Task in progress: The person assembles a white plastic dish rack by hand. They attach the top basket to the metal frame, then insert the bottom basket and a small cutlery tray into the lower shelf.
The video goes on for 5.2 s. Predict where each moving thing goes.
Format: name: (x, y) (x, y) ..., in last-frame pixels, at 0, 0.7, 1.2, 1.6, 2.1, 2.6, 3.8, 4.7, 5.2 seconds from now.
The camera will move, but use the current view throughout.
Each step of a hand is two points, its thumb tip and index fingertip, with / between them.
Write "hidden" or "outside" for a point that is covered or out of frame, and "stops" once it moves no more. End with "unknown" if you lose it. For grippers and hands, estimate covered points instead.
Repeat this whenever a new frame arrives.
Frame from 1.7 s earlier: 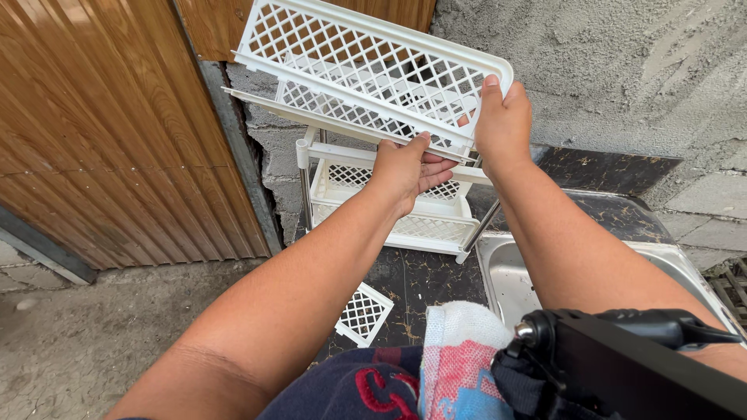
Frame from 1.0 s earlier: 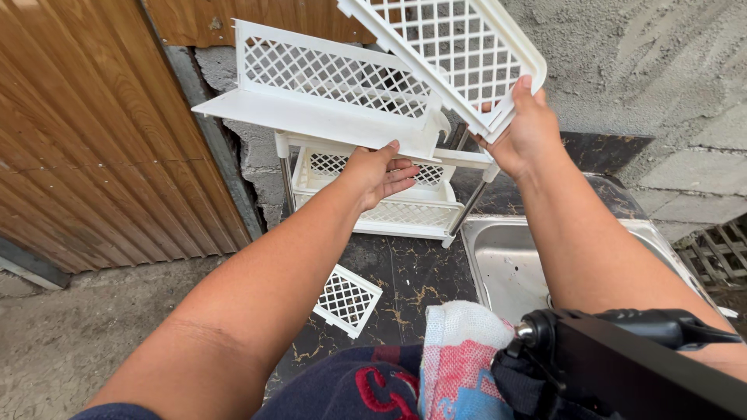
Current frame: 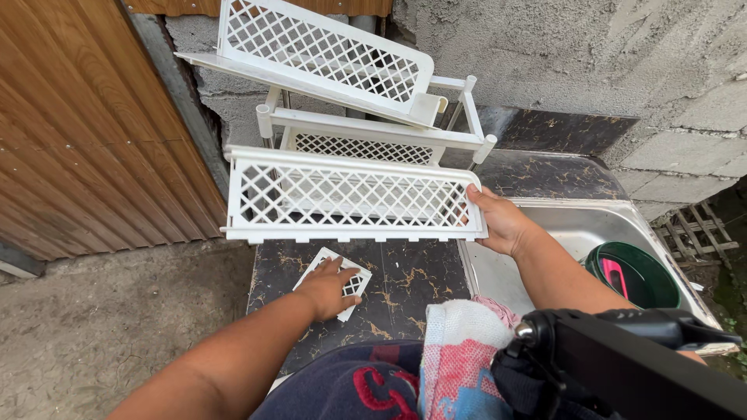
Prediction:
long white lattice side panel: (354, 198) (360, 268) stops
long white lattice side panel: (324, 52) (324, 52) (324, 52) (331, 46) (414, 57) (449, 134) (426, 179) (430, 180) (421, 179)
white plastic basket base with handle: (313, 86) (313, 86) (313, 86) (309, 94) (345, 87) (378, 124) (370, 196) (366, 200) (377, 198)
small square white lattice panel: (338, 282) (334, 312) stops
left hand: (358, 297)/(356, 267) (353, 346)/(354, 317) (367, 124)/(367, 134) (348, 110)/(351, 108) (341, 123)/(349, 117) (351, 159)/(349, 145) (391, 117)/(377, 117) (389, 121)/(392, 129) (387, 98)/(380, 119)
right hand: (471, 187)/(455, 188) (438, 258)/(443, 259) (459, 258)/(457, 257) (456, 230)/(449, 237) (496, 93)/(469, 100) (468, 84)/(463, 77) (403, 125)/(401, 90) (405, 122)/(400, 103) (397, 111)/(396, 96)

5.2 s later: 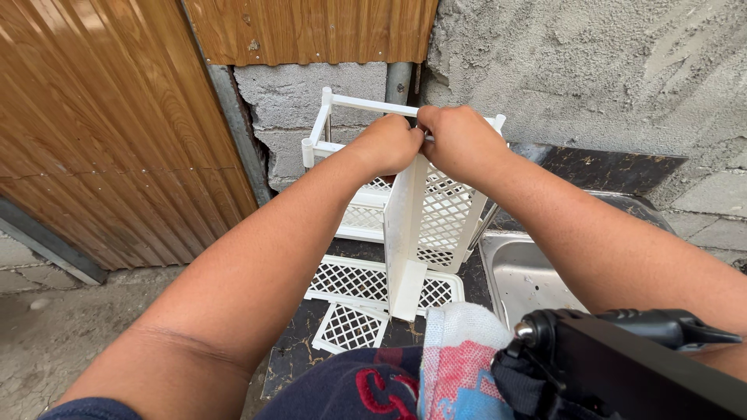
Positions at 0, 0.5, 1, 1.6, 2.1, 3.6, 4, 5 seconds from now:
long white lattice side panel: (446, 208) (448, 226) (445, 230) (451, 230) (435, 216) (462, 209) (459, 203) (436, 176)
white plastic basket base with handle: (403, 224) (396, 239) (384, 239) (394, 242) (373, 226) (457, 192) (436, 184) (407, 153)
left hand: (416, 133)/(409, 152) (403, 140)/(404, 159) (390, 144)/(396, 157) (405, 152)/(399, 169) (385, 138)/(387, 153) (447, 161)/(453, 149) (453, 182)/(462, 157) (432, 152)/(433, 128)
right hand: (425, 145)/(425, 131) (414, 157)/(413, 146) (414, 162)/(397, 150) (421, 161)/(405, 125) (477, 137)/(452, 151) (482, 109)/(472, 116) (480, 132)/(463, 141) (463, 156)/(449, 164)

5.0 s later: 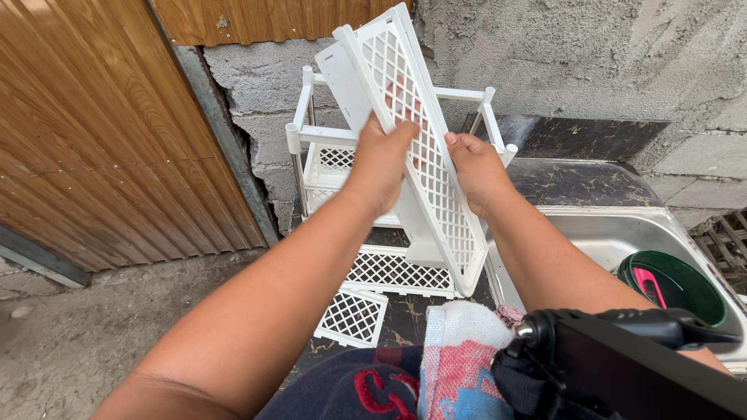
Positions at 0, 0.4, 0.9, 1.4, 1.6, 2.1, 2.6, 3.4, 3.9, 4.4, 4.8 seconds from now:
long white lattice side panel: (423, 157) (423, 111) (395, 100) (406, 86) (435, 73) (387, 66) (374, 70) (394, 78) (285, 75) (324, 98) (323, 109)
white plastic basket base with handle: (391, 134) (379, 106) (354, 83) (363, 87) (388, 97) (347, 75) (331, 70) (342, 79) (393, 134) (407, 139) (406, 136)
left hand: (417, 132)/(417, 106) (435, 188)/(441, 162) (409, 142)/(403, 103) (437, 181)/(439, 153) (446, 188)/(448, 151) (427, 145)/(421, 117) (431, 165)/(423, 124) (426, 149)/(421, 108) (351, 149)/(342, 115) (370, 170)/(373, 142) (372, 183)/(376, 157)
right hand: (449, 135)/(435, 144) (456, 121)/(433, 133) (442, 134)/(425, 151) (446, 130)/(432, 141) (454, 130)/(437, 141) (445, 130)/(429, 138) (441, 134)/(428, 142) (444, 139)/(432, 145) (469, 159)/(454, 156) (470, 204)/(458, 199) (494, 191)/(472, 196)

